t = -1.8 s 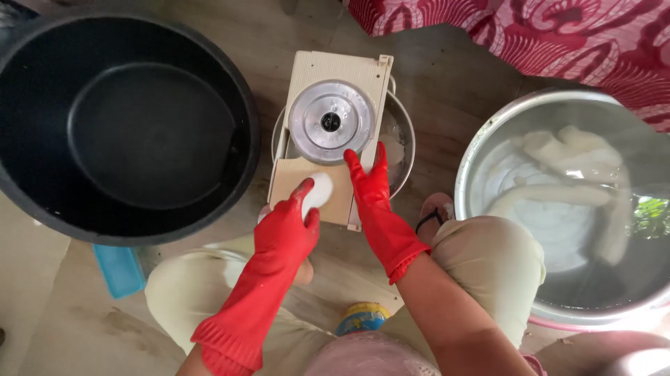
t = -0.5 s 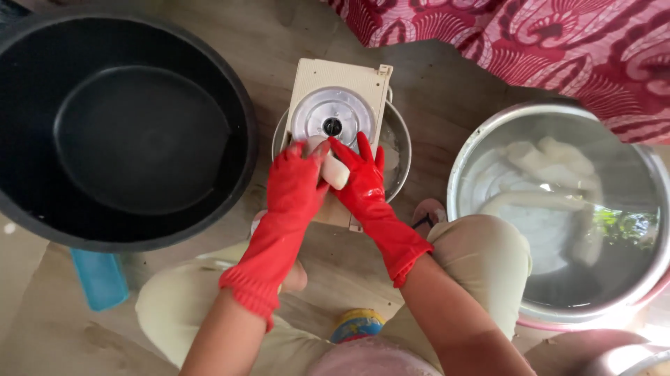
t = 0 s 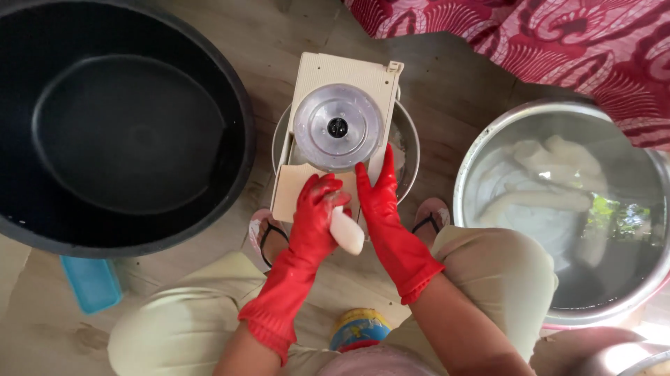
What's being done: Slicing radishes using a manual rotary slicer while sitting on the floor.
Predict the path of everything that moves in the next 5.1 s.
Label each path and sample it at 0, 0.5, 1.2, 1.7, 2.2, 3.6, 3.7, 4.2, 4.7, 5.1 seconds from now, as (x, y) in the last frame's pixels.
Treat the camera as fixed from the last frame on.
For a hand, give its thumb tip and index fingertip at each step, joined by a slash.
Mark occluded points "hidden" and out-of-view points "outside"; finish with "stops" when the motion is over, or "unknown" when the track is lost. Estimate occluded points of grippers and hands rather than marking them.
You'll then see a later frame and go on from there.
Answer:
peeled white radish: (344, 227) (349, 213) (345, 230) (342, 227) (342, 218) (342, 221) (346, 205) (348, 203) (347, 195) (340, 223)
left hand: (356, 209)/(349, 195) (355, 205)/(354, 192) (353, 222)/(353, 212) (352, 223)/(349, 208) (349, 210)/(349, 195) (354, 215)/(349, 202) (351, 199)/(352, 185) (354, 190)/(353, 175) (324, 154)/(332, 168) (350, 217)/(346, 208)

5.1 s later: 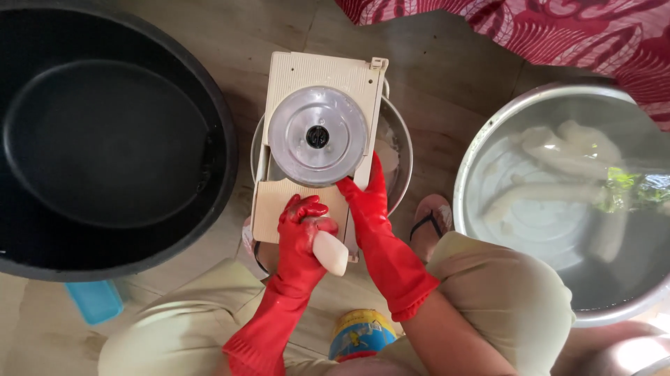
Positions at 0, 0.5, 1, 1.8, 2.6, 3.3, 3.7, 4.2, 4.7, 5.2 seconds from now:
peeled white radish: (327, 247) (327, 245) (325, 243) (335, 162) (319, 164) (294, 197) (295, 220) (329, 226) (324, 230) (325, 242)
left hand: (338, 237)/(332, 230) (339, 235)/(336, 228) (337, 232)/(333, 227) (345, 168)/(339, 153) (348, 163)/(328, 135) (294, 183)/(237, 155) (318, 229)/(265, 191) (357, 226)/(336, 219) (342, 219)/(338, 216) (348, 227)/(339, 222)

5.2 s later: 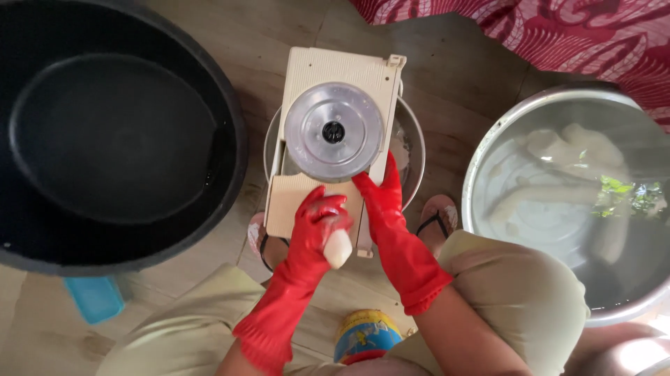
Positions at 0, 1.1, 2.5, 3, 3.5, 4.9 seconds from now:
peeled white radish: (336, 239) (342, 171) (340, 195) (338, 186) (340, 183) (338, 194)
left hand: (359, 225)/(351, 219) (357, 153)/(357, 145) (349, 172)/(349, 180) (345, 176)/(342, 155) (356, 168)/(351, 170) (353, 189)/(347, 176)

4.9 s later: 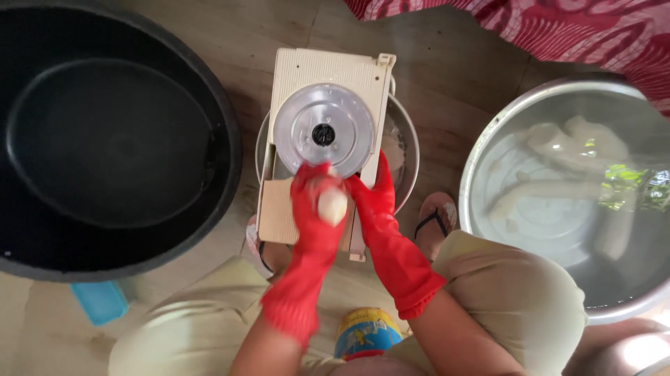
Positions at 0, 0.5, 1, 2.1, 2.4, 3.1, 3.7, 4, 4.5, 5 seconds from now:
peeled white radish: (332, 201) (333, 191) (329, 186) (331, 156) (331, 150) (328, 179) (325, 197) (334, 135) (330, 140) (328, 149)
left hand: (347, 195)/(341, 182) (351, 179)/(340, 167) (349, 172)/(341, 169) (348, 145)/(343, 142) (357, 171)/(346, 124) (347, 174)/(347, 167) (331, 186)/(338, 190) (337, 120)/(348, 119) (329, 121)/(339, 121) (325, 131)/(335, 132)

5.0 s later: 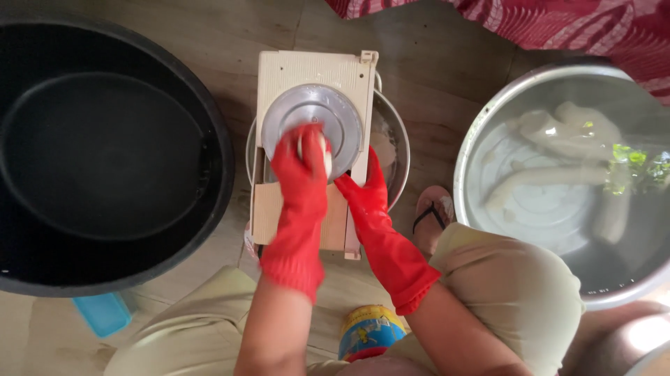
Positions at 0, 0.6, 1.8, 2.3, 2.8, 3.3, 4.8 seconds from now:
peeled white radish: (317, 153) (312, 205) (317, 156) (313, 144) stops
left hand: (312, 135)/(324, 135) (307, 193)/(321, 187) (309, 138)/(324, 136) (305, 124)/(318, 123) (305, 125)/(319, 122) (309, 127)/(323, 125) (302, 129)/(317, 127)

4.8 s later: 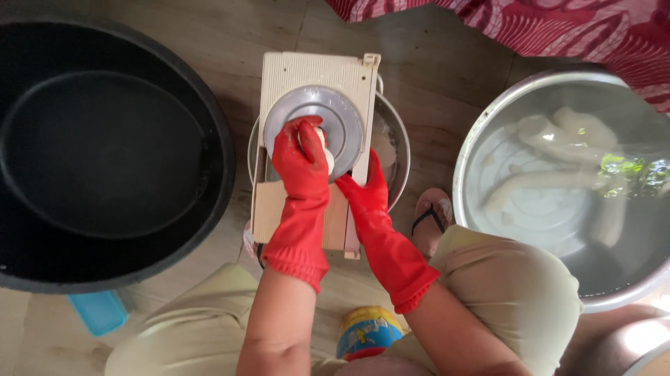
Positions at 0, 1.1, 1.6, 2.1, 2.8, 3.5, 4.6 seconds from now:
peeled white radish: (318, 146) (302, 151) (305, 153) (302, 157) (297, 167) (298, 166) (307, 159)
left hand: (307, 127)/(321, 126) (316, 129)/(296, 115) (316, 132)/(310, 133) (314, 138)/(309, 136) (308, 147)/(303, 146) (309, 147)/(302, 147) (318, 182)/(306, 148)

